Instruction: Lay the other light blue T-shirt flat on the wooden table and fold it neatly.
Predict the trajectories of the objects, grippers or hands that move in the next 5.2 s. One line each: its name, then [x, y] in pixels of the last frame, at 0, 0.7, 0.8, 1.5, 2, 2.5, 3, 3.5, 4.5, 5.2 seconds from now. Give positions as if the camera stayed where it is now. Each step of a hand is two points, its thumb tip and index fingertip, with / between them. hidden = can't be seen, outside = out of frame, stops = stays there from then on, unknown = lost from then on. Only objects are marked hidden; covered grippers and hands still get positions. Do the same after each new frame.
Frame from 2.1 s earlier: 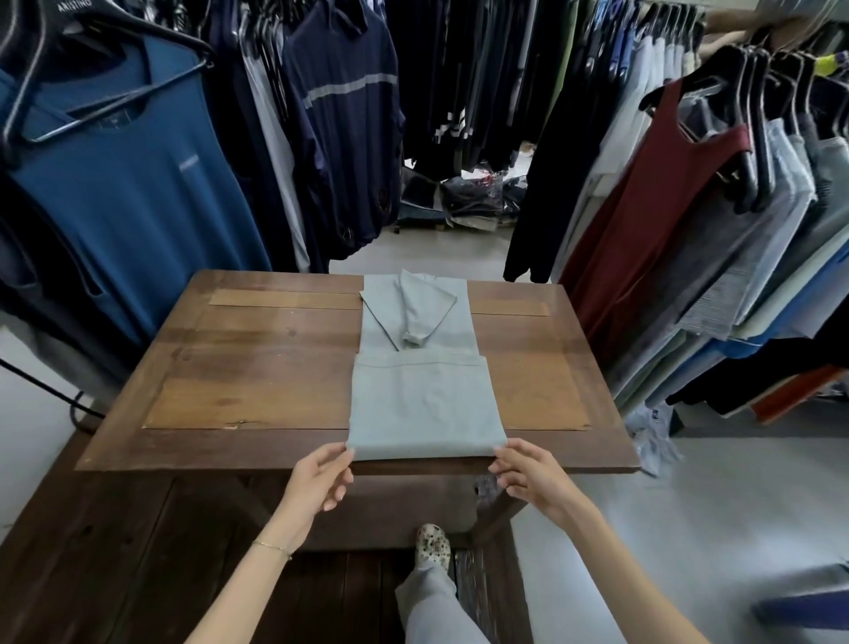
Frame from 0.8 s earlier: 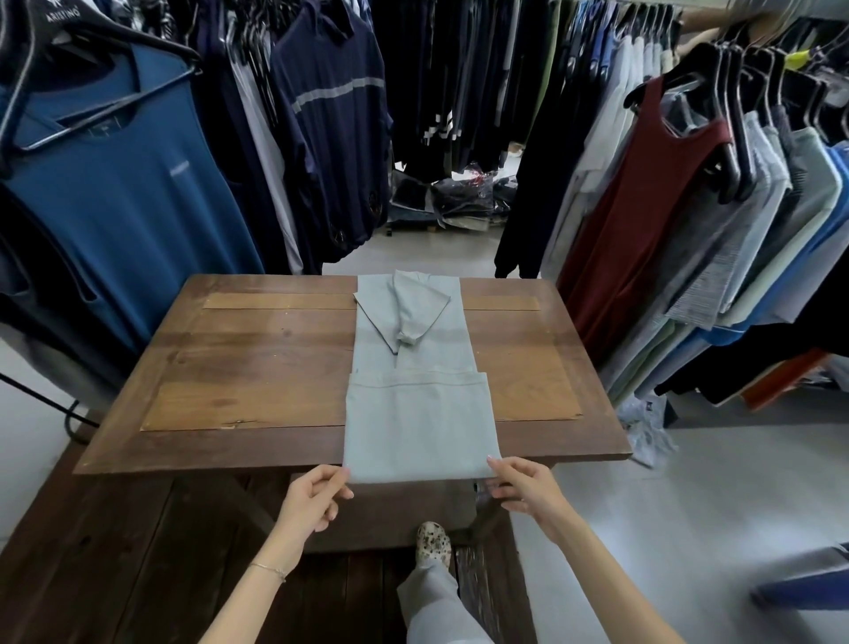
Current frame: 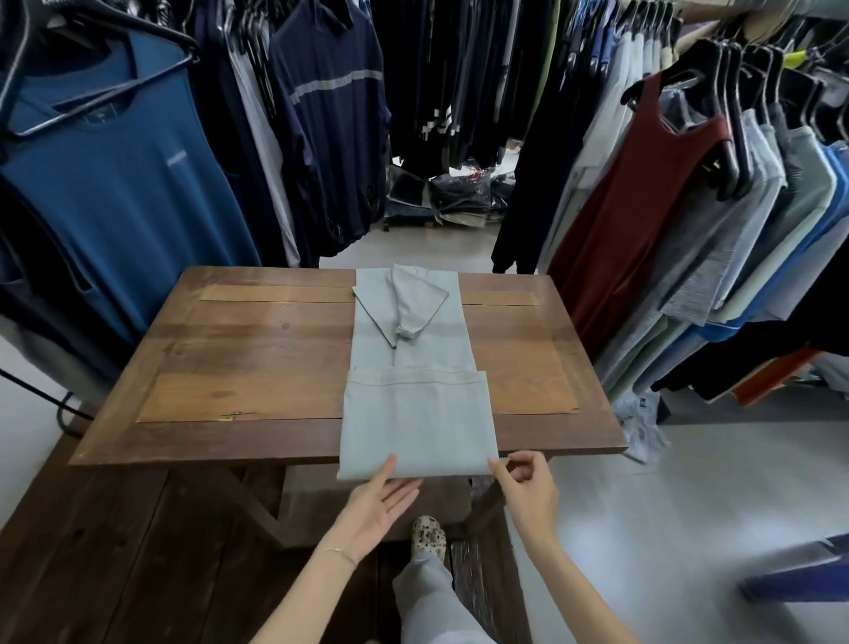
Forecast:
light blue FOCUS T-shirt: [414, 370] [413, 371] [413, 371] [412, 372] [414, 368] [414, 378] [416, 354] [412, 347] [407, 367] [406, 374]
left hand: [396, 461]/[403, 459] [394, 461]/[401, 457] [377, 463]/[386, 458] [394, 511]/[423, 424] [337, 452]/[371, 412] [339, 476]/[365, 463] [367, 362]/[373, 372] [356, 362]/[362, 370] [366, 379]/[372, 368] [376, 398]/[365, 373]
right hand: [492, 459]/[507, 460] [478, 497]/[455, 415] [485, 500]/[461, 414] [474, 505]/[461, 448] [488, 472]/[466, 426] [498, 467]/[503, 480] [482, 380]/[490, 390] [470, 361]/[475, 378] [449, 374]/[452, 367] [451, 389]/[451, 363]

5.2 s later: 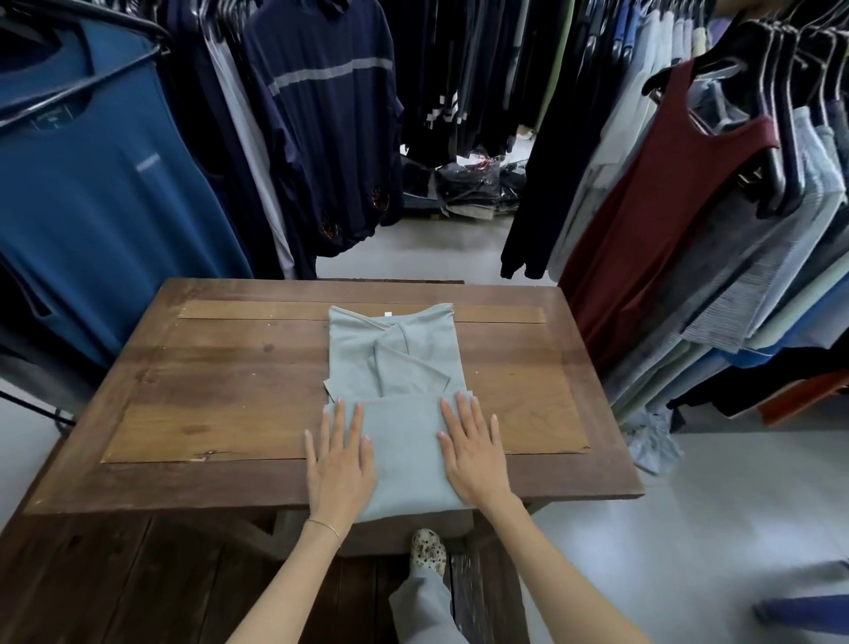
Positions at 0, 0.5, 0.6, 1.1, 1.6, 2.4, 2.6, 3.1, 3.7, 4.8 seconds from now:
light blue FOCUS T-shirt: [397, 409] [397, 410] [399, 409] [399, 410] [400, 419] [404, 377] [405, 378] [404, 379] [405, 371] [407, 371]
left hand: [363, 437]/[352, 406] [407, 488]/[387, 426] [417, 534]/[408, 452] [314, 549]/[369, 463] [339, 498]/[373, 472] [356, 331]/[343, 322] [348, 342]/[336, 329] [343, 337]/[336, 359] [340, 361]/[334, 379] [355, 354]/[340, 324]
right hand: [446, 430]/[448, 395] [426, 509]/[441, 425] [431, 533]/[437, 444] [483, 523]/[458, 461] [483, 485]/[470, 478] [464, 343]/[459, 341] [459, 343]/[464, 340] [470, 342]/[471, 347] [465, 350]/[471, 373] [470, 359]/[472, 346]

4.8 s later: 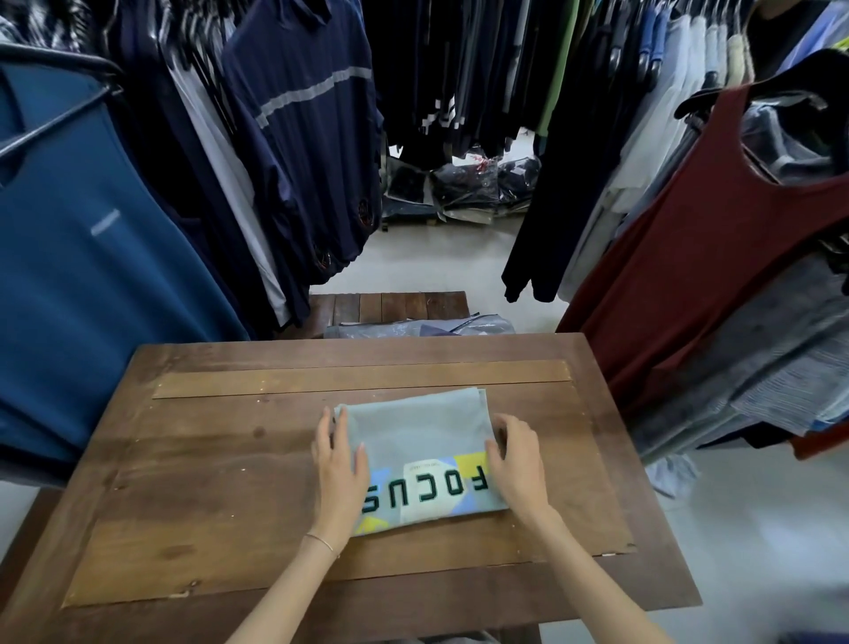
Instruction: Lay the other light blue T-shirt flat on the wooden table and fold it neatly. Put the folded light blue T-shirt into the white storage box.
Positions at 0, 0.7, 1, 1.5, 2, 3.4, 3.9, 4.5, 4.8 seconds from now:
light blue FOCUS T-shirt: [421, 459] [422, 457] [433, 456] [475, 435] [603, 491] hidden hidden hidden hidden
left hand: [359, 444]/[340, 407] [379, 440]/[385, 441] [382, 430]/[401, 437] [426, 397]/[441, 405] [552, 425]/[564, 440] unknown
right hand: [491, 439]/[492, 420] [465, 442]/[463, 445] [484, 433]/[471, 440] [554, 423]/[524, 425] [722, 516]/[672, 499] unknown

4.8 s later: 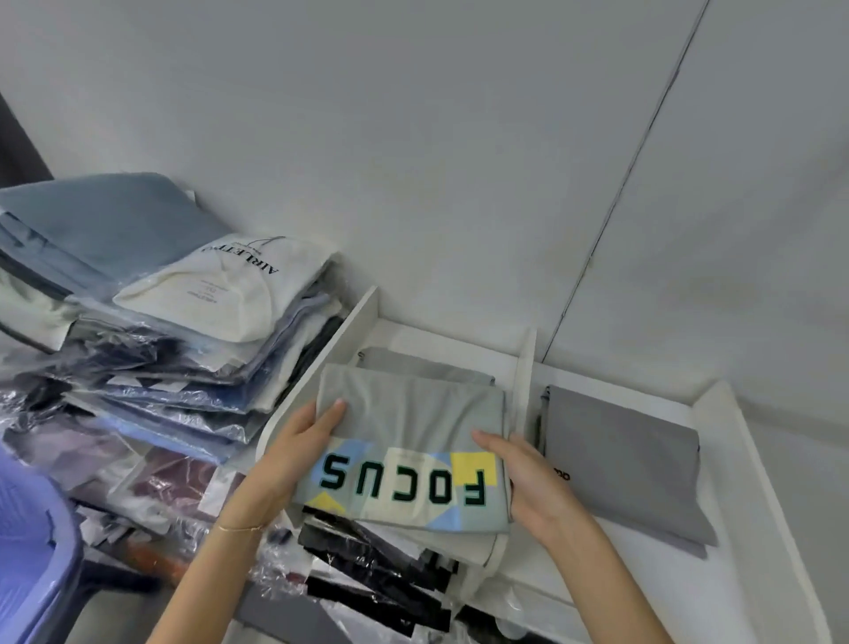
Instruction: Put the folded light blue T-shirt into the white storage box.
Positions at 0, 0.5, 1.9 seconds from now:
light blue FOCUS T-shirt: [406, 447] [413, 400] [421, 402]
left hand: [343, 399]/[357, 404] [368, 355]/[371, 360] [380, 374]/[373, 344]
right hand: [469, 431]/[473, 428] [458, 402]/[455, 394] [468, 408]/[500, 378]

